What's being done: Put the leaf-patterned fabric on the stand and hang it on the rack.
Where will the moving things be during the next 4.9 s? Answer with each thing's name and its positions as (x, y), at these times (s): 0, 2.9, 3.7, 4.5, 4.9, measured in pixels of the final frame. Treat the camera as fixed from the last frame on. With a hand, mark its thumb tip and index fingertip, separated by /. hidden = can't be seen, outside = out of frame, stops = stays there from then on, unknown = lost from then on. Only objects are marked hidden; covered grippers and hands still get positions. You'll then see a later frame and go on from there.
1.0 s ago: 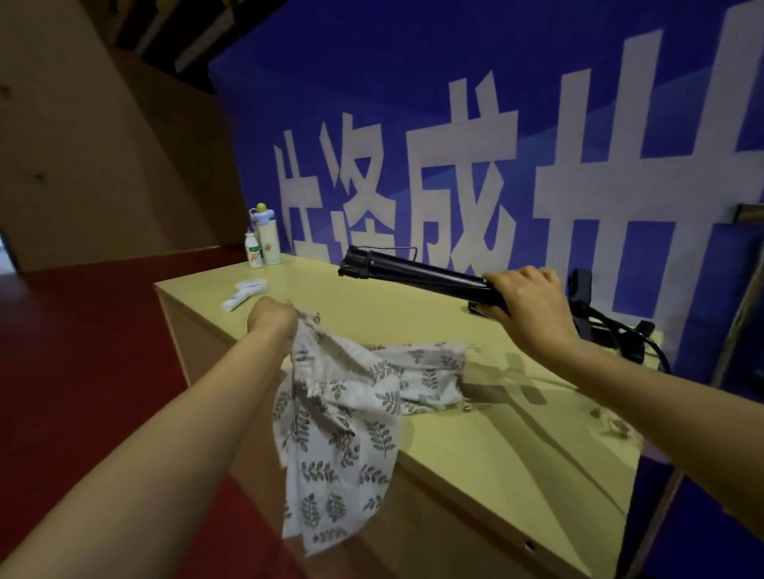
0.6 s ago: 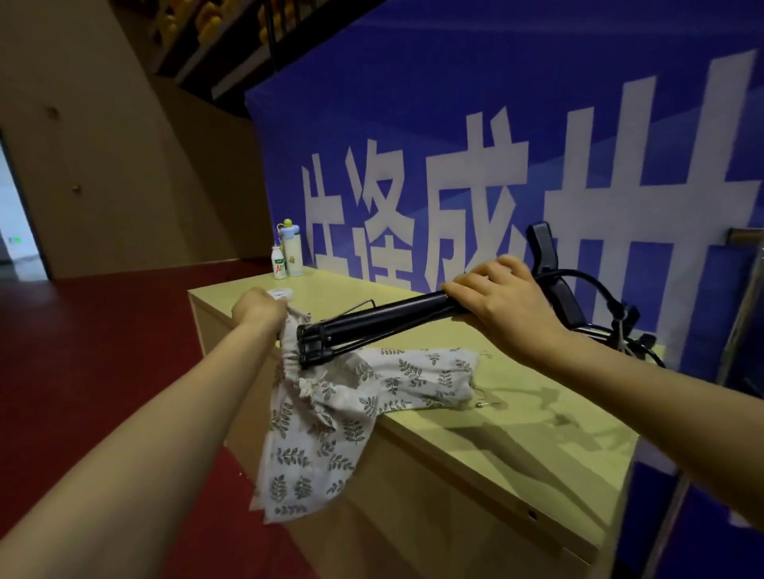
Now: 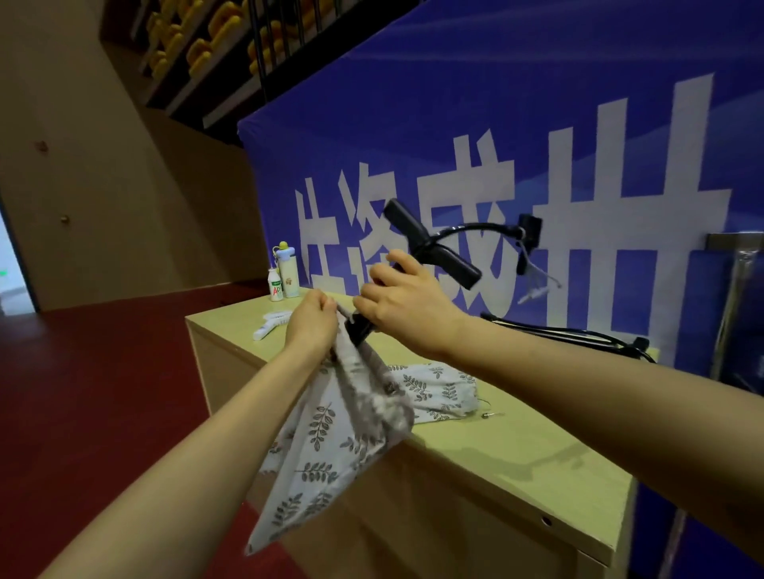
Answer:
leaf-patterned drawstring bag: (332, 430) (328, 468) outside hidden hidden
black hand air pump: (364, 320) (282, 556) outside hidden hidden
left hand: (326, 298)/(329, 309) (326, 346)/(336, 355) (667, 317)/(706, 371) unknown
right hand: (377, 306)/(374, 308) (344, 335)/(345, 350) (652, 270)/(663, 315) outside unknown

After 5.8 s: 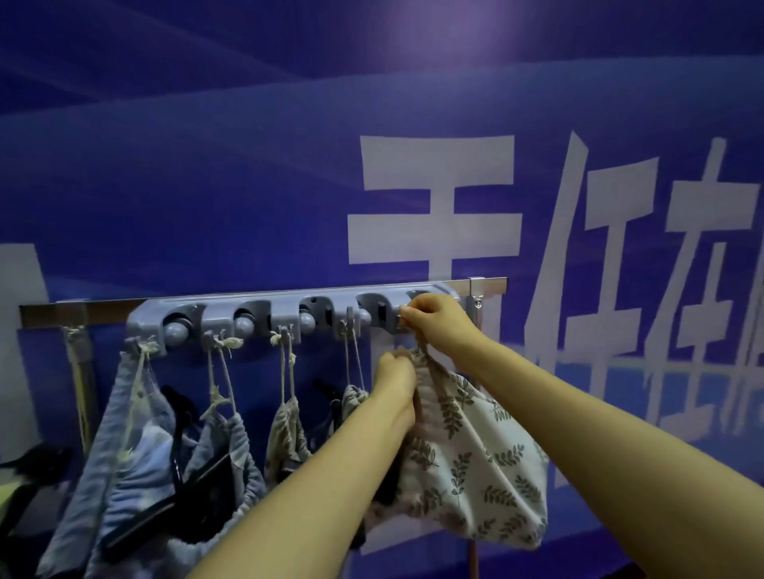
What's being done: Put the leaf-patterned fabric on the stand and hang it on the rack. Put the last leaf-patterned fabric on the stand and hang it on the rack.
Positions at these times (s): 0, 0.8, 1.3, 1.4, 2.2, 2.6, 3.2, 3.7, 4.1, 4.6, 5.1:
leaf-patterned drawstring bag: (472, 460) (455, 469) (413, 526) (413, 526) hidden hidden hidden hidden hidden hidden hidden
black hand air pump: (388, 484) (377, 502) (354, 526) (354, 526) hidden hidden hidden hidden hidden hidden hidden
left hand: (404, 353)/(420, 357) (385, 358)/(400, 374) (277, 362)/(285, 394) (195, 378)/(204, 413) unknown
right hand: (401, 306)/(401, 323) (414, 327)/(410, 345) (346, 310)/(350, 323) (278, 324)/(283, 339) unknown

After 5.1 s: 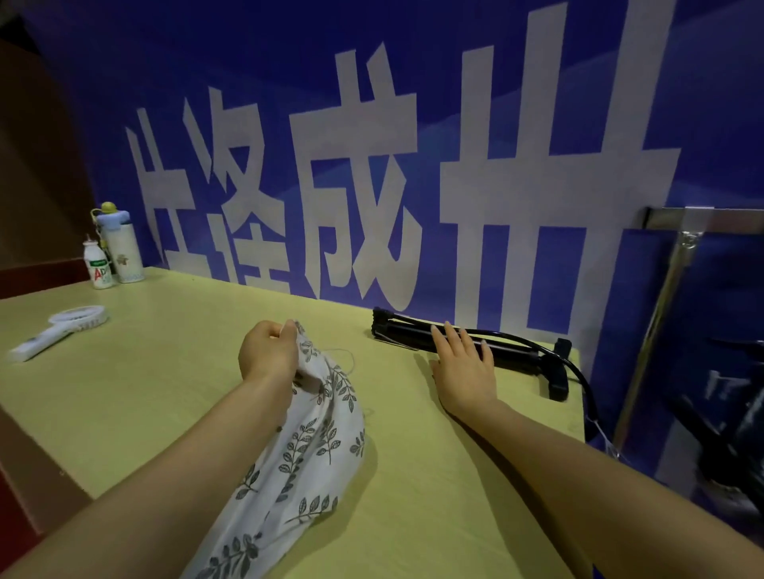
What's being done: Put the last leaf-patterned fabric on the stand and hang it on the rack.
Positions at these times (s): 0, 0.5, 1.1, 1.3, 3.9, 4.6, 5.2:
leaf-patterned drawstring bag: (298, 460) (299, 456) (213, 478) (165, 527) outside outside outside
black hand air pump: (468, 346) (471, 348) (421, 366) (371, 328) (86, 446) (136, 441) (151, 443)
left hand: (284, 318)/(291, 337) (286, 323)/(288, 340) (196, 309)/(203, 333) (101, 320)/(121, 333) outside (137, 308)/(217, 340) (142, 351)/(115, 381)
right hand: (435, 356)/(435, 321) (416, 345)/(432, 312) (355, 363)/(366, 338) (297, 334)/(318, 301) (147, 307)/(184, 337) (154, 279)/(138, 306) (304, 311)/(275, 323)

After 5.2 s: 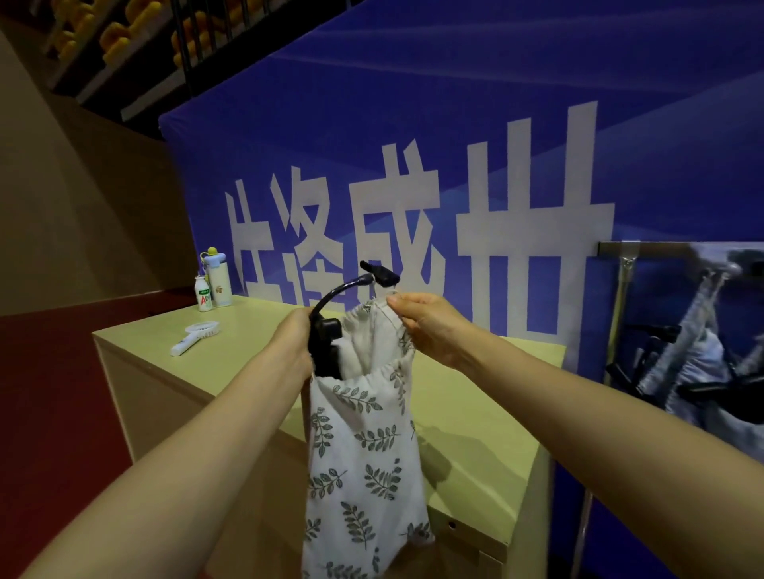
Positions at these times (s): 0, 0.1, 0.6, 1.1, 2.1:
leaf-patterned drawstring bag: (364, 460) (377, 470) (583, 516) outside outside
black hand air pump: (325, 352) (331, 354) (550, 353) outside outside
left hand: (316, 318)/(318, 323) (320, 313)/(323, 317) (557, 305)/(576, 319) outside outside
right hand: (385, 299)/(372, 305) (399, 311)/(391, 318) (642, 308)/(641, 303) outside outside

